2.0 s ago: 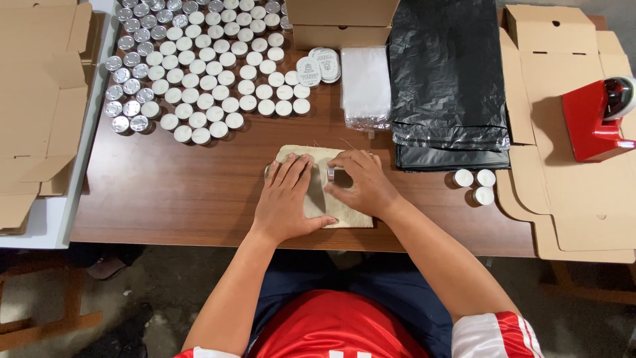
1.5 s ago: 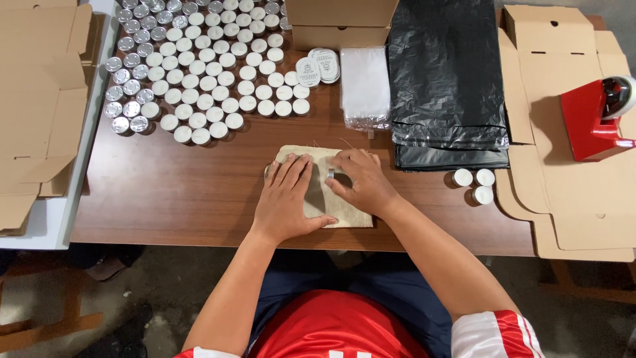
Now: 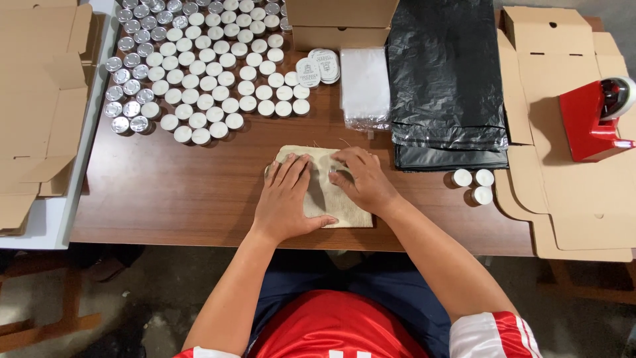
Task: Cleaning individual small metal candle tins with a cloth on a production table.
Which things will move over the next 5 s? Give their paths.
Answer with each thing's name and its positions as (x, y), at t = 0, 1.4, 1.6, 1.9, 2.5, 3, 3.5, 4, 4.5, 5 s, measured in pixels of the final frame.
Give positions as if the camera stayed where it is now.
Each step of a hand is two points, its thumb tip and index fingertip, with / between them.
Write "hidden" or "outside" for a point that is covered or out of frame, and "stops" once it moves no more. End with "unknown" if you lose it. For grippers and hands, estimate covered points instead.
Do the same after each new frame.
right hand: (331, 172)/(331, 160) (327, 178)/(329, 164) (326, 182)/(329, 165) (327, 193)/(330, 175) (330, 177)/(330, 159) (331, 176)/(331, 158) (329, 174)/(330, 160) (332, 169)/(331, 156) (333, 170)/(333, 156) (329, 175)/(329, 163)

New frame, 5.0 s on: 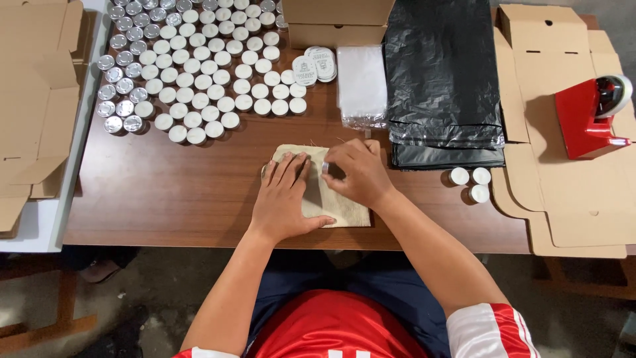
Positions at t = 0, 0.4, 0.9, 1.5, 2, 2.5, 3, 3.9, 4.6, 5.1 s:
small silver candle tin: (325, 168) (324, 165) (326, 165) (318, 187) (327, 178) (328, 168) (330, 165) (327, 169) stops
right hand: (326, 174)/(326, 162) (326, 172)/(326, 159) (328, 173)/(328, 160) (318, 197)/(318, 183) (325, 187)/(327, 172) (325, 178)/(328, 161) (327, 169)/(328, 155) (322, 183)/(324, 161) (324, 173)/(327, 162) (324, 179)/(328, 169)

